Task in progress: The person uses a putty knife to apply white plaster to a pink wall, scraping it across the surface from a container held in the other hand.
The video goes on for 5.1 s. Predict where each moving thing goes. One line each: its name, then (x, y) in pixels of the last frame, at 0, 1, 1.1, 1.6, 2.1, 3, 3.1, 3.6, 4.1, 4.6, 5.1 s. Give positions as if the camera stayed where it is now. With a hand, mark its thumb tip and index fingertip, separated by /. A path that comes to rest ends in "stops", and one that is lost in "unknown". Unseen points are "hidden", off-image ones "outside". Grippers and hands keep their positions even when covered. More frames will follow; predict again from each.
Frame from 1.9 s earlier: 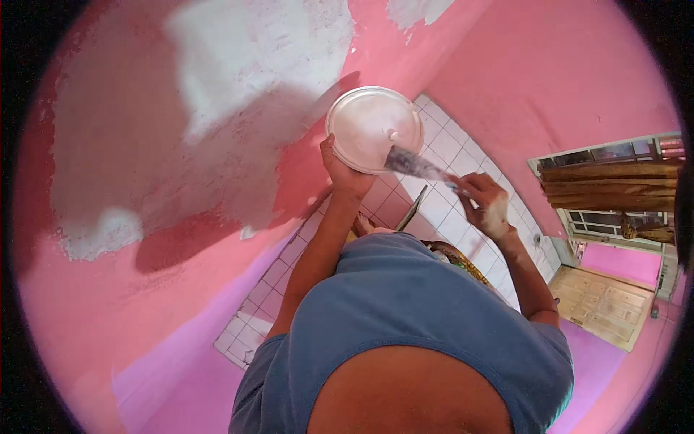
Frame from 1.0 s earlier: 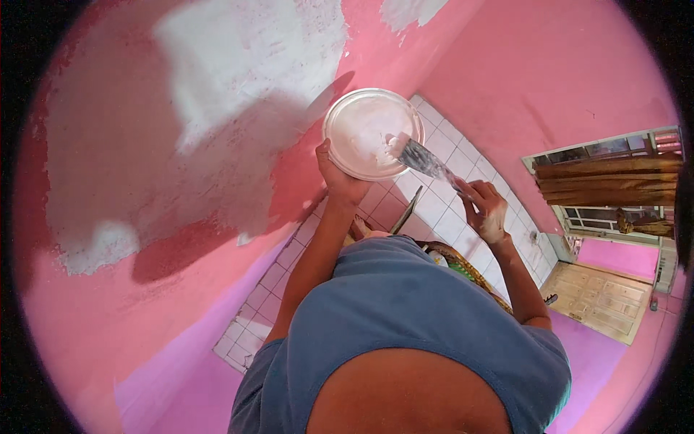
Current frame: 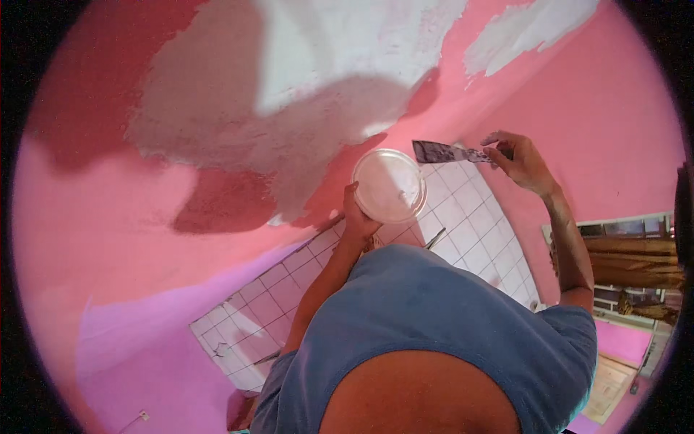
round white plastic lid: (388, 186) (261, 263) (259, 266) (262, 267) (257, 274) (279, 258) (281, 260) (291, 257) (292, 261) (292, 260) (294, 254)
metal putty knife with black handle: (458, 154) (361, 129) (360, 128) (356, 114) (294, 187) (361, 165) (355, 159) (332, 116) (327, 98) (337, 82) (415, 58)
left hand: (354, 183)/(378, 173) (244, 285)/(249, 266) (243, 287)/(248, 268) (243, 291)/(247, 272) (240, 288)/(244, 269) (253, 286)/(255, 266) (256, 287)/(258, 268) (270, 284)/(267, 266) (269, 289)/(266, 267) (274, 288)/(268, 266) (281, 275)/(270, 256)
right hand: (491, 158)/(487, 151) (344, 152)/(340, 155) (343, 150)/(339, 152) (338, 135)/(334, 138) (289, 213)/(288, 211) (389, 174)/(391, 156) (383, 166)/(385, 144) (366, 109)/(357, 96) (364, 95)/(354, 81) (375, 80)/(365, 67) (442, 68)/(437, 50)

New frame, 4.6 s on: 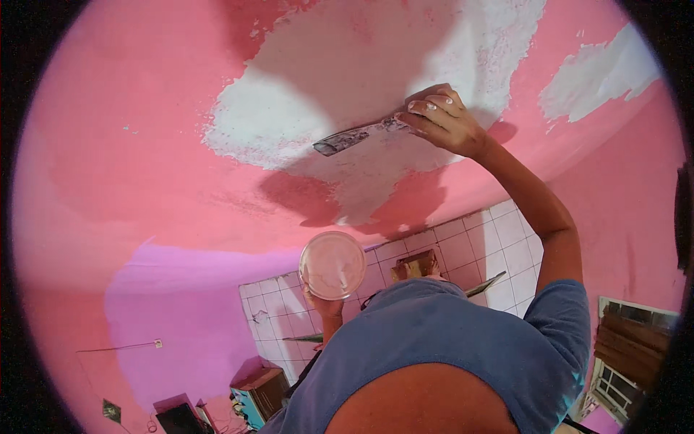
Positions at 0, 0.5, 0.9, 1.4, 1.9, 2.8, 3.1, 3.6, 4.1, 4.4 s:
metal putty knife with black handle: (377, 127) (468, 103) (351, 141) (438, 104) (363, 155) (398, 151) (367, 133) (442, 127) (398, 120) (448, 123)
right hand: (417, 127)/(404, 115) (498, 116)/(490, 97) (392, 137)/(373, 127) (481, 112)/(469, 95) (403, 152)/(386, 142) (440, 144)/(430, 135) (404, 132)/(389, 120) (478, 135)/(478, 122) (436, 125)/(429, 111) (482, 131)/(479, 119)

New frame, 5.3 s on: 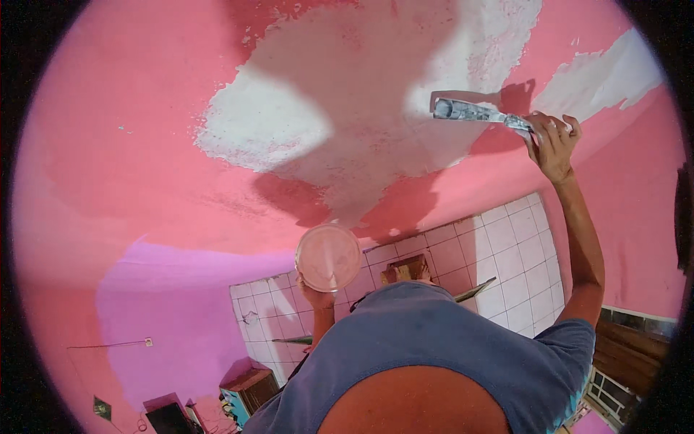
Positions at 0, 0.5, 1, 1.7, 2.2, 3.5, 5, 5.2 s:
round white plastic lid: (329, 258) (327, 257) (325, 259) (331, 257) (331, 259) (343, 253) stops
metal putty knife with black handle: (494, 115) (412, 130) (445, 135) (520, 121) (408, 110) (476, 128) (452, 114) (460, 132)
left hand: (314, 273)/(307, 254) (298, 272)/(306, 255) (297, 272)/(307, 256) (300, 272)/(310, 255) (300, 274)/(310, 256) (327, 265)/(324, 252) (317, 265)/(319, 253) (316, 267)/(320, 252)
right hand: (519, 129)/(522, 117) (442, 136)/(439, 124) (484, 143)/(483, 128) (538, 136)/(542, 120) (448, 118)/(443, 104) (505, 143)/(508, 129) (485, 131)/(483, 114) (489, 145)/(492, 130)

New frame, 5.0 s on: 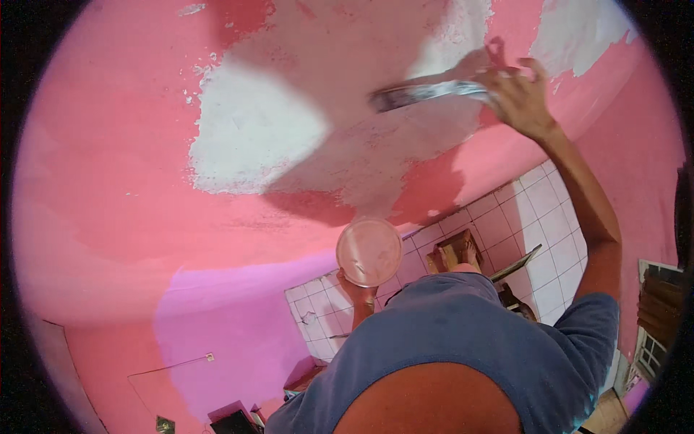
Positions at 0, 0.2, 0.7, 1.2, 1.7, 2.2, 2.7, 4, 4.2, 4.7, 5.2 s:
round white plastic lid: (369, 252) (368, 250) (367, 252) (371, 245) (368, 251) (384, 245) (397, 240) (398, 238) (397, 238) (396, 238) (402, 236)
metal putty knife with black handle: (441, 89) (454, 106) (385, 121) (420, 130) (442, 139) (509, 202) (466, 160) (385, 112) (367, 79) (355, 135) (385, 141)
left hand: (349, 264)/(350, 252) (349, 267)/(351, 251) (341, 268)/(351, 249) (348, 258)/(355, 241) (372, 259)/(355, 241) (360, 260)/(369, 236) (364, 252)/(382, 232) (372, 253)/(386, 230) (389, 253)/(387, 231) (390, 256)/(388, 232) (375, 249)/(390, 230)
right hand: (483, 98)/(475, 81) (491, 113)/(487, 96) (425, 120)/(415, 108) (456, 132)/(452, 119) (462, 153)/(470, 140) (509, 223)/(517, 209) (487, 180)/(489, 158) (412, 83)/(394, 67) (395, 53)/(375, 33) (372, 118)/(356, 102) (401, 128)/(394, 109)

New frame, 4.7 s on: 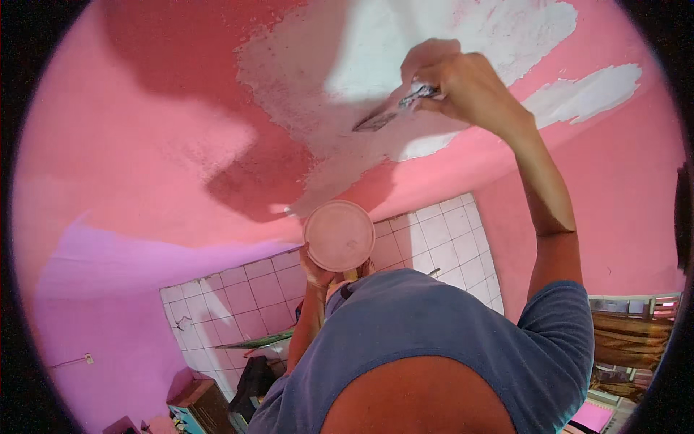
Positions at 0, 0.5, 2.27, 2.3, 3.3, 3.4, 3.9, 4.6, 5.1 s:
round white plastic lid: (339, 235) (336, 236) (327, 236) stops
metal putty knife with black handle: (400, 106) (407, 126) (400, 110) (402, 108) (399, 121) (397, 141) (407, 108) (395, 124) (393, 152)
left hand: (335, 252)/(325, 229) (306, 246)/(321, 229) (299, 252)/(306, 236) (298, 252)/(306, 236) (301, 257)/(307, 238) (303, 256)/(308, 238) (304, 256)/(308, 238) (299, 257)/(308, 238) (305, 253)/(309, 239)
right hand: (426, 100)/(424, 80) (430, 120)/(433, 102) (413, 100)/(411, 87) (418, 100)/(414, 87) (415, 111)/(412, 100) (410, 128)/(410, 120) (427, 98)/(422, 89) (405, 114)/(407, 105) (404, 142)/(407, 137)

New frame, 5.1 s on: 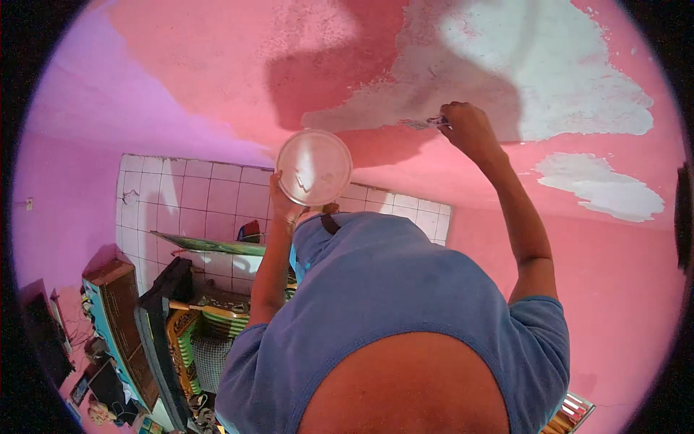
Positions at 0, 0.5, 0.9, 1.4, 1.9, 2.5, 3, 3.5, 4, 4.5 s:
metal putty knife with black handle: (429, 123) (487, 95) (446, 114) (473, 125) (475, 101) (458, 122) (484, 117) (505, 104) (462, 135) (510, 97)
left hand: (283, 173)/(294, 161) (275, 175)/(293, 162) (279, 175)/(293, 160) (279, 174)/(293, 162) (274, 173)/(292, 160) (279, 174)/(293, 158) (274, 174)/(291, 162) (275, 172)/(292, 160) (276, 169)/(296, 159) (303, 175)/(303, 159)
right hand: (446, 121)/(452, 118) (508, 103)/(512, 91) (463, 117)/(468, 112) (488, 127)/(494, 120) (495, 101)/(500, 90) (472, 124)/(478, 118) (508, 120)/(514, 112) (524, 116)/(530, 102) (474, 141)/(479, 136) (533, 104)/(538, 88)

